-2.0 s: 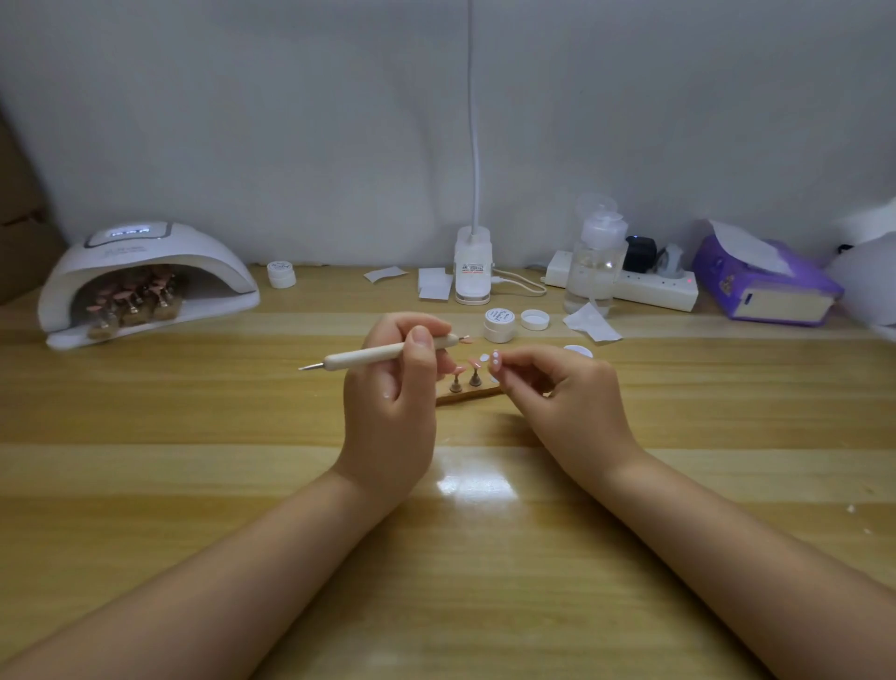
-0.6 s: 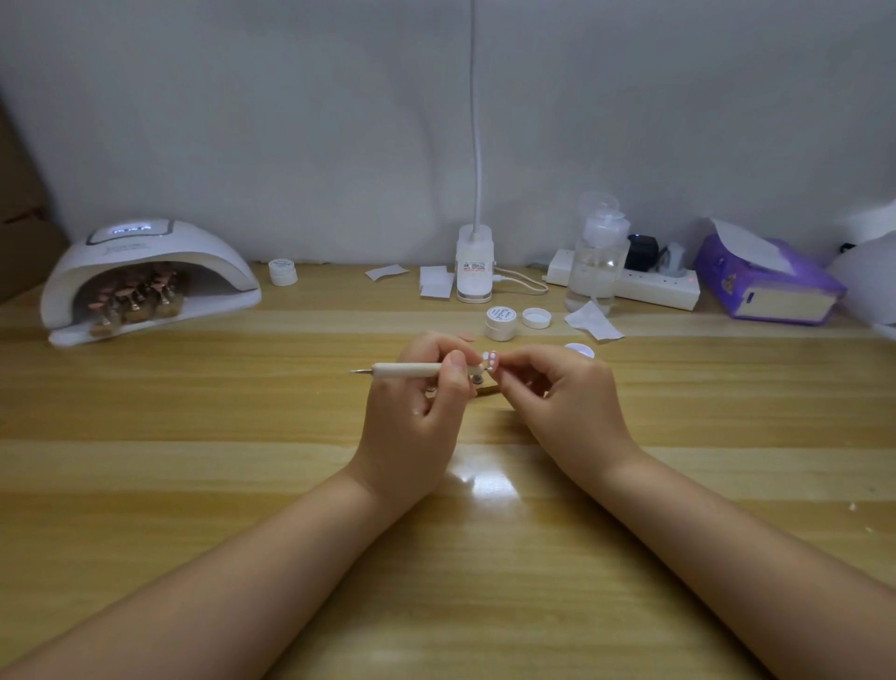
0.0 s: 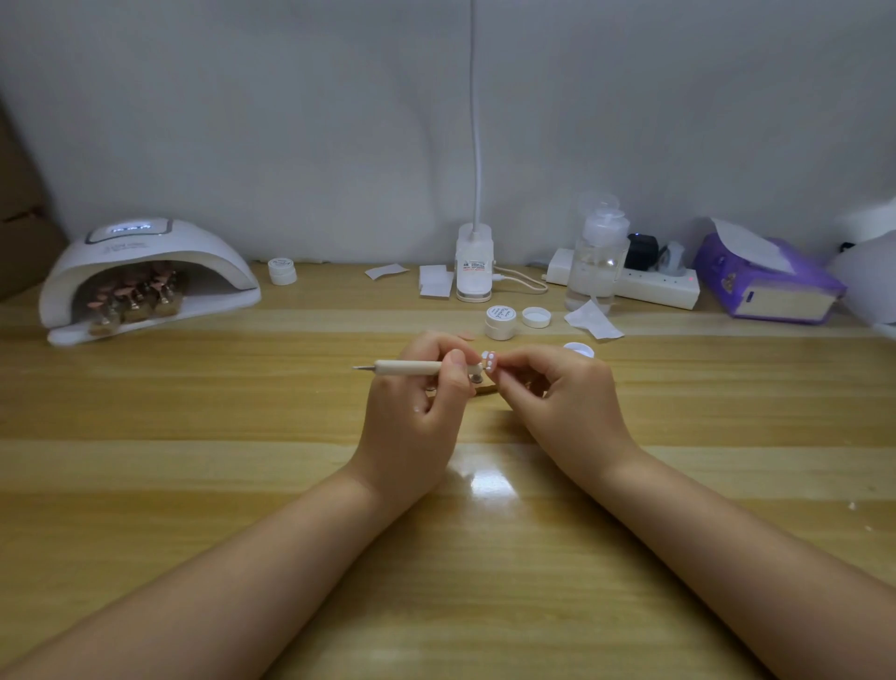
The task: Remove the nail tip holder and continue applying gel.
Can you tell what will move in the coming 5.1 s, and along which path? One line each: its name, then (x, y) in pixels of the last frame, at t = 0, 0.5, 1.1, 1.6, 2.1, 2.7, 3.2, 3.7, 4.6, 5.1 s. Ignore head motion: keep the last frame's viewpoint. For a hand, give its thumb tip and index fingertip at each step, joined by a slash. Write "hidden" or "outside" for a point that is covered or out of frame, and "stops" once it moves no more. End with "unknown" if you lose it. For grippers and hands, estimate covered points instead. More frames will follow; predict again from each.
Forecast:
white dotting tool: (417, 367) (417, 366) (415, 367) (415, 366) (415, 365) (414, 365) (411, 365) (414, 364) (409, 364) (395, 354)
left hand: (457, 346)/(478, 356) (456, 346)/(477, 356) (457, 345)/(479, 358) (457, 345)/(477, 358) (458, 347)/(477, 359) (457, 345)/(476, 357) (451, 344)/(473, 357) (455, 342)/(475, 357) (448, 342)/(473, 351) (423, 327)/(449, 331)

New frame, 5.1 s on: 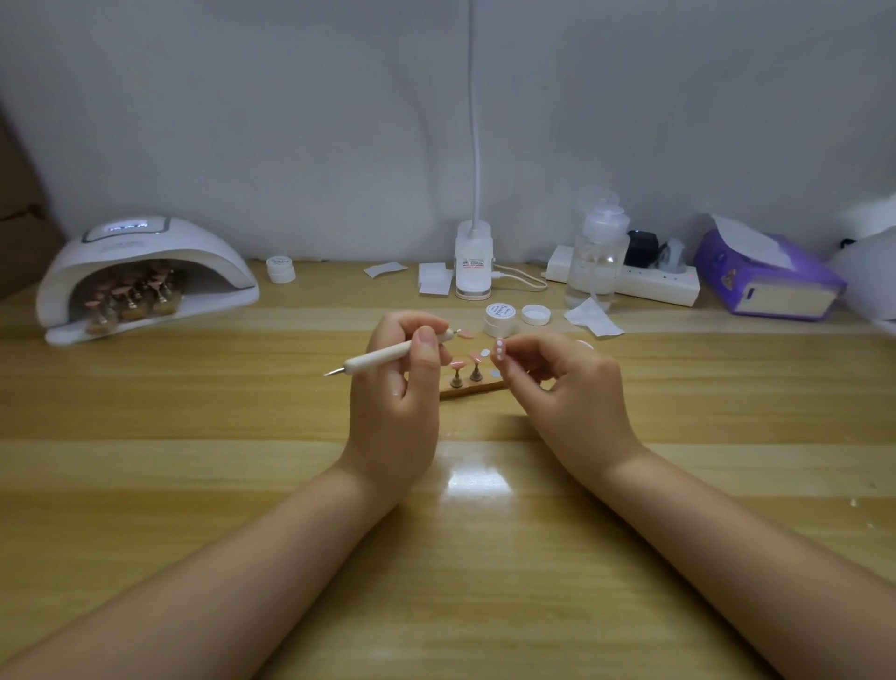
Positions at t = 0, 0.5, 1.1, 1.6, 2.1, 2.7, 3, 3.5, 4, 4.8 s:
white dotting tool: (393, 352) (398, 356) (403, 357) (402, 355) (403, 355) (404, 359) (413, 358) (428, 361) (434, 363) (416, 352)
small open white gel jar: (584, 345) (584, 345) (584, 345) (584, 345) (584, 345) (552, 349) (521, 363) (510, 373) stops
left hand: (422, 325)/(448, 328) (432, 331)/(454, 331) (436, 334)/(460, 334) (434, 332)/(460, 334) (438, 329)/(460, 333) (443, 334)/(466, 339) (453, 340)/(474, 354) (466, 348)/(482, 365) (467, 350)/(479, 371) (450, 336)/(473, 355)
right hand: (500, 356)/(495, 348) (489, 360)/(484, 361) (500, 359)/(490, 357) (499, 363)/(509, 384) (561, 359)/(597, 327) (536, 361)/(566, 349) (503, 381)/(530, 365) (500, 397)/(518, 372) stops

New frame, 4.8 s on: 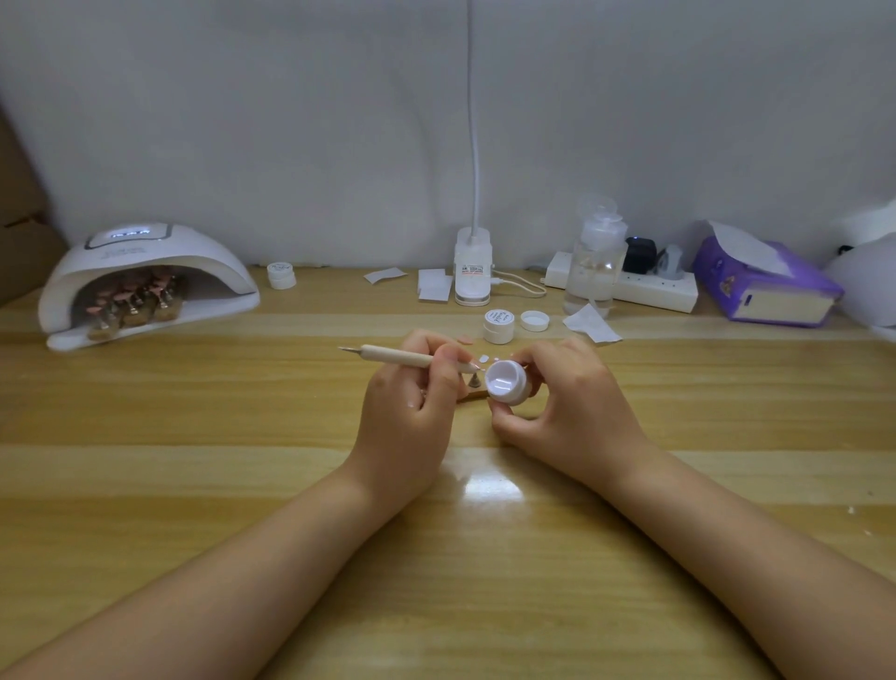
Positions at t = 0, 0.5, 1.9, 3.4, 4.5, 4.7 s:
white dotting tool: (414, 359) (430, 368) (416, 347) (394, 347) (383, 338) (386, 339)
small open white gel jar: (507, 381) (504, 384) (501, 381) (510, 372) (579, 362) (580, 362)
left hand: (447, 343)/(471, 362) (465, 356)/(480, 378) (453, 336)/(467, 349) (419, 333)/(440, 347) (392, 304)/(417, 344) (397, 310)/(426, 343)
right hand: (500, 404)/(515, 381) (497, 405)/(512, 380) (494, 403)/(509, 379) (493, 389)/(516, 368) (564, 363)/(582, 364) (564, 363)/(585, 362)

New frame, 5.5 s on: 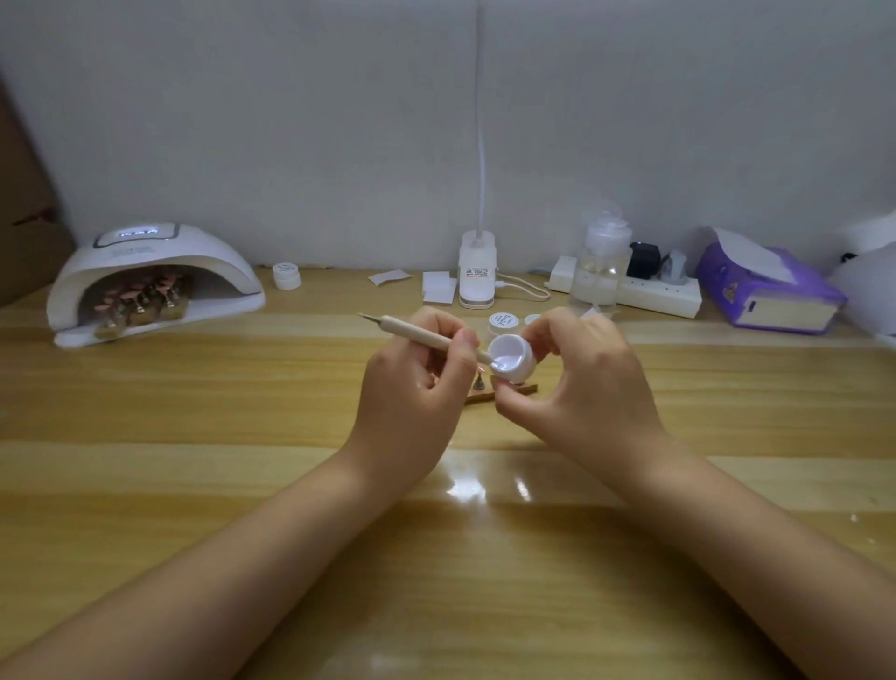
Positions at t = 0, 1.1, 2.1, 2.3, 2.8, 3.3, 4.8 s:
white dotting tool: (428, 338) (400, 323) (384, 321) (383, 324) (377, 333) (355, 339) (377, 347)
small open white gel jar: (510, 358) (511, 358) (538, 345) (568, 342) (573, 366) hidden (574, 363)
left hand: (471, 328)/(474, 351) (418, 299)/(452, 331) (406, 301)/(427, 317) (400, 297)/(428, 320) (393, 310)/(421, 333) (368, 319)/(394, 337) (391, 326)/(416, 346)
right hand: (496, 380)/(525, 351) (494, 378)/(529, 354) (514, 359)/(551, 349) (545, 346)/(581, 352) (562, 371)/(578, 372) (505, 362)/(528, 380) (491, 403)/(506, 420)

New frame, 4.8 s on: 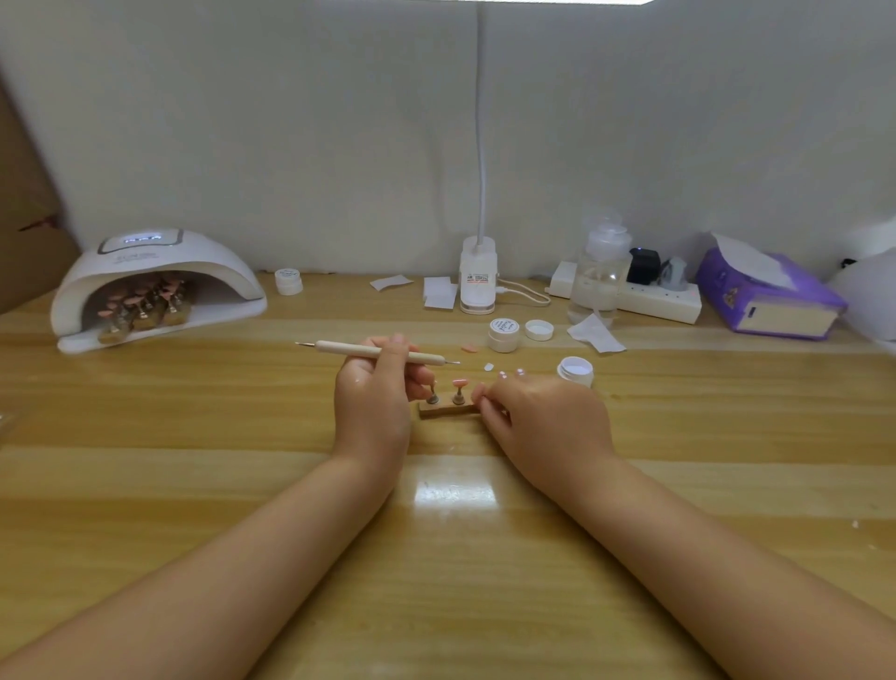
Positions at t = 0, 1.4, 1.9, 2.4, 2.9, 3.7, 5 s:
white dotting tool: (378, 353) (420, 365) (421, 365) (421, 365) (417, 362) (419, 364) (391, 352)
left hand: (392, 332)/(417, 352) (453, 348)/(471, 362) (453, 348)/(471, 362) (455, 349)/(472, 361) (451, 344)/(475, 359) (454, 350)/(471, 359) (417, 329)/(431, 341)
right hand: (492, 408)/(507, 426) (488, 388)/(478, 390) (488, 389)/(478, 389) (491, 389)/(478, 389) (488, 385)/(480, 391) (488, 384)/(480, 389) (475, 382)/(489, 398)

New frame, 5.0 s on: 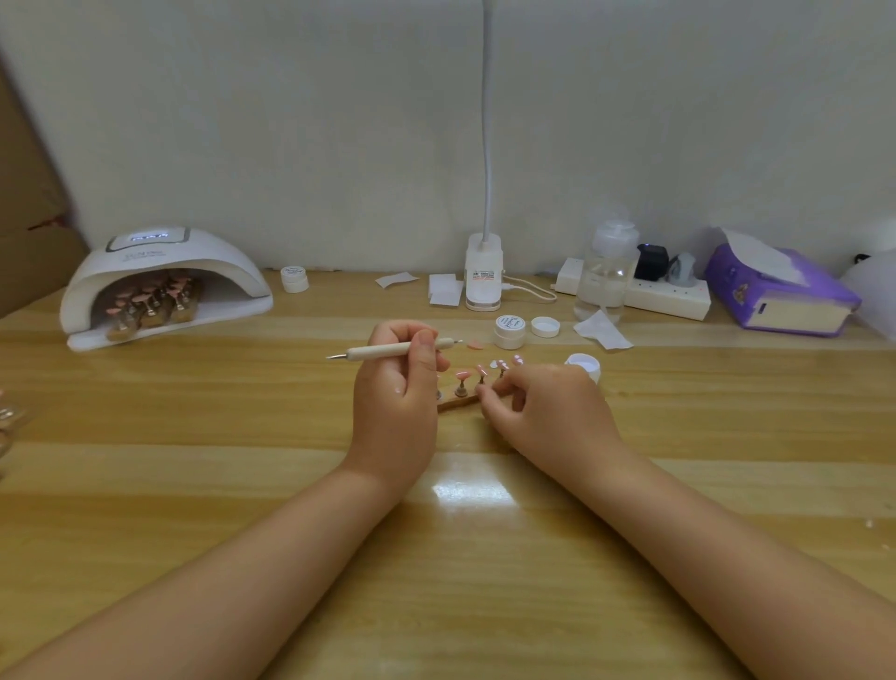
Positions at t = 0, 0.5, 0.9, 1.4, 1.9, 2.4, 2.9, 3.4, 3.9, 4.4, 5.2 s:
white dotting tool: (396, 349) (396, 348) (400, 349) (426, 368) (439, 368) (439, 369) (424, 358) (416, 337) (417, 346) (418, 361) (392, 348)
small open white gel jar: (582, 367) (582, 367) (578, 372) (505, 396) (503, 398) (502, 397) (502, 396) (502, 395) (503, 395) (506, 396) (577, 363)
left hand: (422, 326)/(436, 338) (423, 327)/(436, 337) (428, 330)/(441, 339) (462, 352)/(475, 366) (468, 359)/(481, 385) (469, 360)/(480, 383) (458, 341)/(470, 359) (439, 313)/(461, 349) (439, 324)/(454, 346) (450, 353)/(464, 361) (418, 329)/(434, 339)
right hand: (480, 379)/(494, 396) (559, 376)/(598, 345) (555, 381)/(580, 376) (491, 417)/(511, 394) (493, 416)/(508, 397) (492, 415)/(509, 398) (488, 420)/(504, 392) (484, 420)/(505, 392) (482, 414)/(510, 399) (482, 414)/(509, 399) (554, 369)/(584, 369)

